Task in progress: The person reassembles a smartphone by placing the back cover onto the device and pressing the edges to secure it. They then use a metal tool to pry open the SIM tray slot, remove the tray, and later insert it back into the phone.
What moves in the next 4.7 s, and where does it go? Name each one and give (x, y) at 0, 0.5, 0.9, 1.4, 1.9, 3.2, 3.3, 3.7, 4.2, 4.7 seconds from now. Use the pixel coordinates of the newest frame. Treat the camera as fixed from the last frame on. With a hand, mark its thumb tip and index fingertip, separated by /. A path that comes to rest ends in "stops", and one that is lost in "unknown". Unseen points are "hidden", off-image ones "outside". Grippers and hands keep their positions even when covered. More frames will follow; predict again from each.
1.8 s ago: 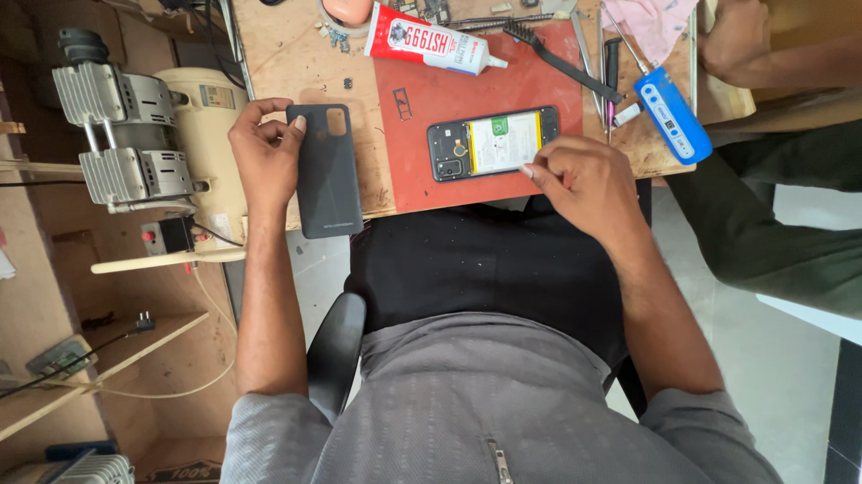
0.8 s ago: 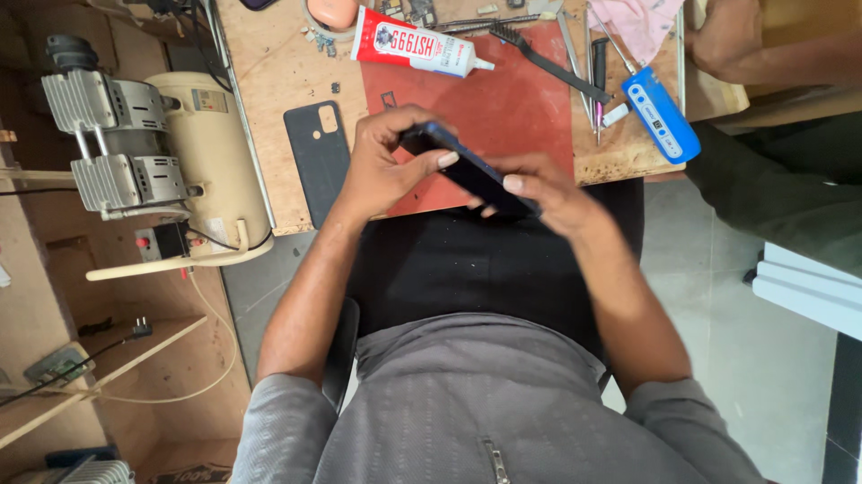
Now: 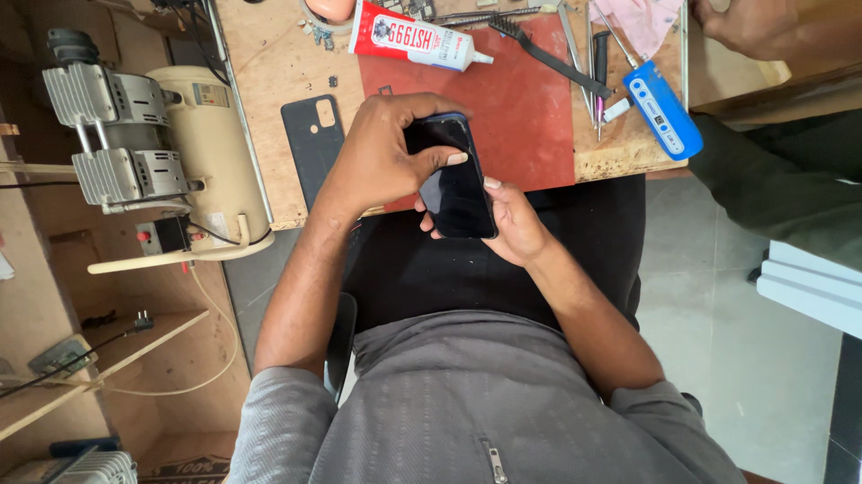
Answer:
realme smartphone: (451, 176) (456, 174) (445, 110) (441, 103) (443, 100) (475, 124) (478, 126) stops
left hand: (459, 158)/(462, 117) (460, 162)/(458, 85) (458, 139)/(409, 26) (444, 135)/(383, 10) (450, 137)/(393, 7) (460, 107)/(458, 69) (464, 107)/(464, 77) (467, 107)/(469, 83) (469, 110)/(471, 88) (470, 111)/(475, 91)
right hand: (487, 175)/(430, 186) (503, 170)/(437, 180) (501, 115)/(430, 152) (490, 101)/(439, 92) (492, 101)/(436, 93) (477, 166)/(486, 104) (482, 165)/(489, 104) stops

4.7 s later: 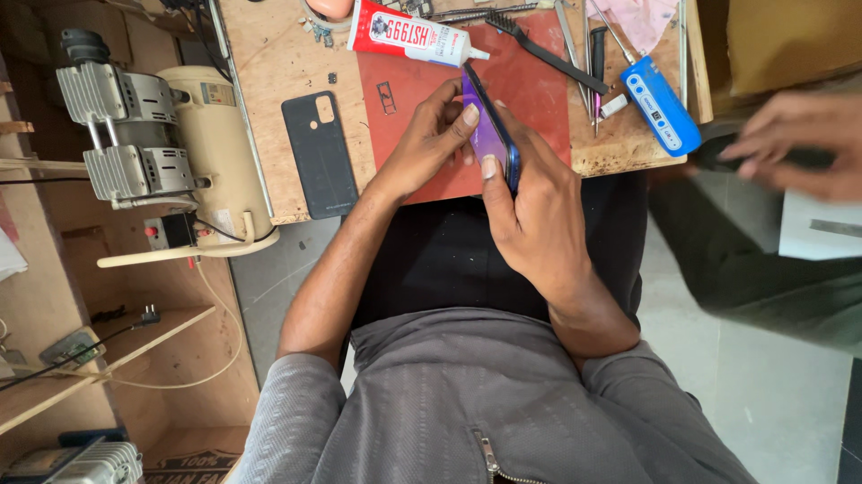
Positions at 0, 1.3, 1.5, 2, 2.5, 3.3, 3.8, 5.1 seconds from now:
realme smartphone: (490, 129) (468, 120) (473, 124) (479, 135) (481, 140) (425, 129) (465, 128) (489, 142)
left hand: (478, 110)/(483, 91) (455, 112)/(448, 62) (462, 112)/(464, 77) (462, 110)/(471, 93) (466, 109)/(475, 97) (413, 87)/(397, 54) (451, 111)/(444, 55) (485, 135)/(477, 78)
right hand: (490, 157)/(497, 104) (469, 181)/(478, 111) (473, 192)/(483, 108) (482, 182)/(485, 106) (483, 173)/(485, 106) (438, 243)/(446, 120) (449, 170)/(473, 115) (484, 170)/(494, 129)

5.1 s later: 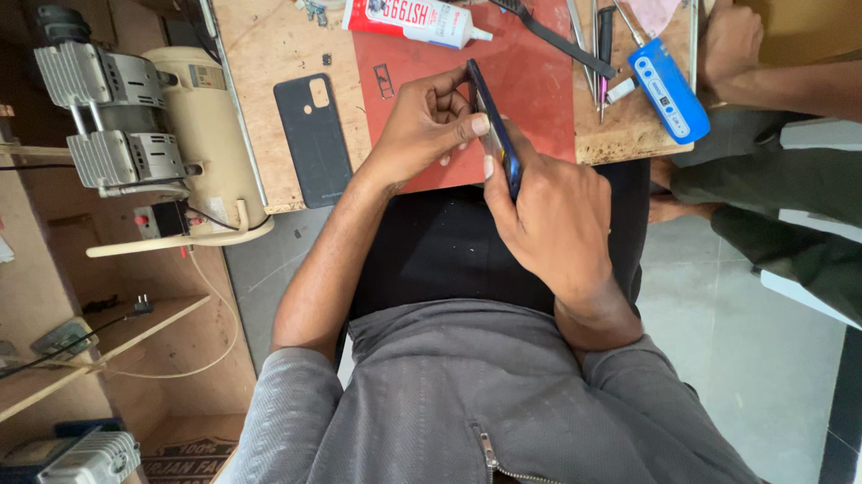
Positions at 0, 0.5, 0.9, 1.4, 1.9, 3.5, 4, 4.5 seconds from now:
realme smartphone: (494, 130) (491, 132) (477, 108) (457, 79) (452, 86) (515, 92) (447, 105) (485, 108)
left hand: (490, 123)/(480, 63) (491, 143)/(468, 42) (489, 121)/(450, 7) (458, 91)/(418, 16) (370, 41)/(394, 28) (380, 262)/(366, 224) (385, 331)/(397, 317) (431, 284)/(427, 277)
right hand: (490, 159)/(501, 116) (493, 185)/(504, 126) (494, 189)/(505, 111) (480, 154)/(531, 46) (472, 143)/(475, 106) (537, 88)/(565, 79) (475, 150)/(477, 115) (473, 251)/(447, 204)

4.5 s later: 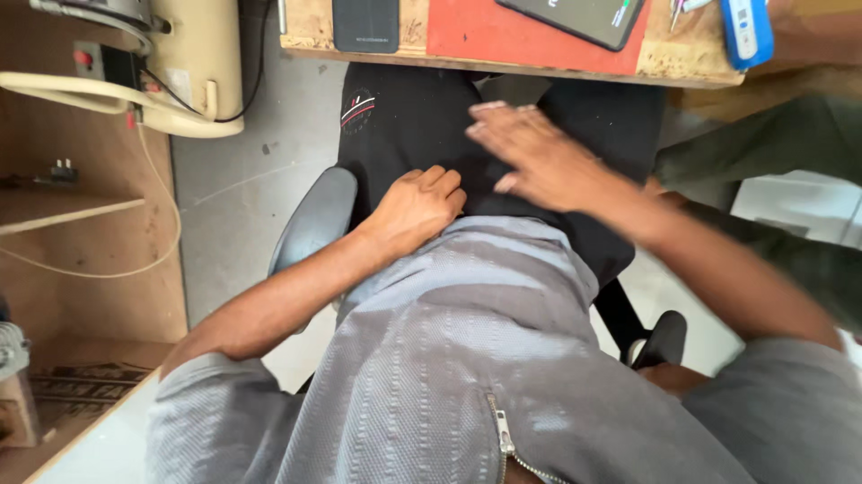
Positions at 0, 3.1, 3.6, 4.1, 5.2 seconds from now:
left hand: (454, 217)/(451, 209) outside unknown
right hand: (501, 193)/(485, 139) (546, 148)/(549, 128) (543, 151)/(548, 129) (545, 152)/(550, 132) (551, 153)/(552, 133)

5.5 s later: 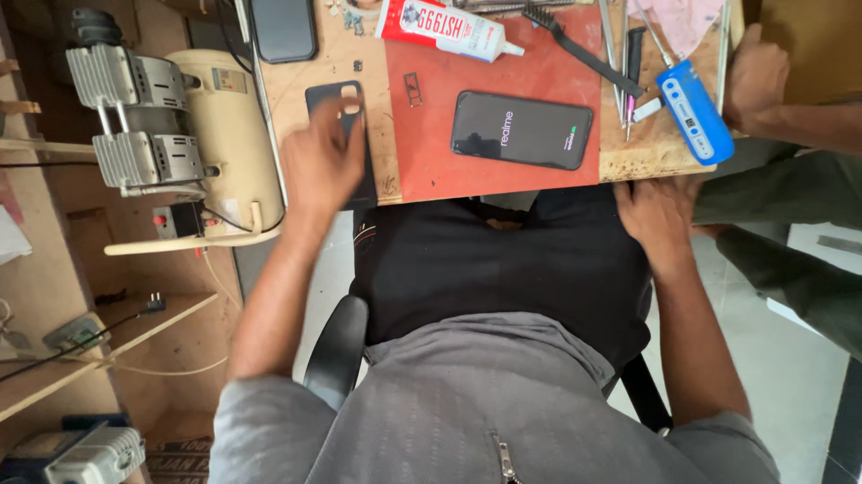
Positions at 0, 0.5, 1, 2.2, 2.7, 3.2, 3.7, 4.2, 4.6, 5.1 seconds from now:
realme smartphone: (521, 129) (521, 129) (503, 162) (472, 178) stops
red and white glue tube: (442, 26) (442, 26) (442, 26) (442, 26) (442, 26) (475, 20) outside stops
black cleaning brush: (582, 54) (582, 54) (582, 54) (582, 54) (582, 54) (551, 67) (533, 74) outside (589, 35) (589, 35)
blue electric glue remover tool: (694, 113) (694, 113) (694, 113) (694, 113) (694, 113) (694, 113) (694, 113) (694, 113) (694, 113) (651, 137)
left hand: (361, 121)/(354, 98) (420, 214)/(414, 179) (412, 137)/(397, 116) (388, 141)/(387, 134) (406, 148)/(405, 133) (405, 151)/(407, 139) (400, 156)/(408, 134) (404, 156)/(414, 142) stops
right hand: (605, 183)/(613, 161) (527, 233)/(524, 205) (503, 205)/(518, 146) (485, 209)/(479, 165) (488, 148)/(492, 105) (504, 69)/(511, 23) (537, 97)/(548, 77) outside (672, 71)/(677, 41) (635, 143)/(659, 112)

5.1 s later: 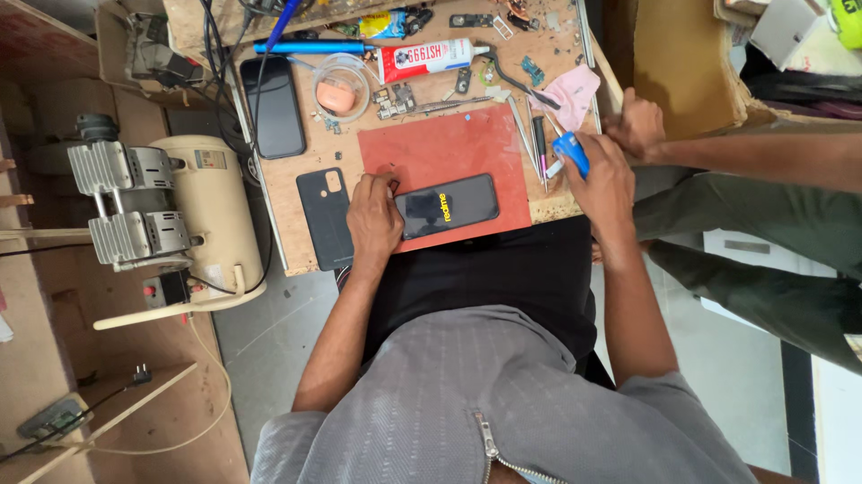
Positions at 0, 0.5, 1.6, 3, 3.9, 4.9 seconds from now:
blue electric glue remover tool: (574, 156) (572, 129) (585, 141) stops
small white strip: (554, 169) (554, 169) (555, 175) (543, 221) (490, 235) (479, 247)
left hand: (387, 193)/(393, 178) (386, 194)/(392, 179) (389, 190)/(390, 175) (452, 179)/(455, 161) (481, 233)/(480, 232) (478, 237)/(472, 240)
right hand: (565, 161)/(578, 136) (566, 130)/(571, 102) (565, 184)/(557, 165) (546, 224)/(542, 197) (502, 235)/(505, 229) (487, 250)/(489, 242)

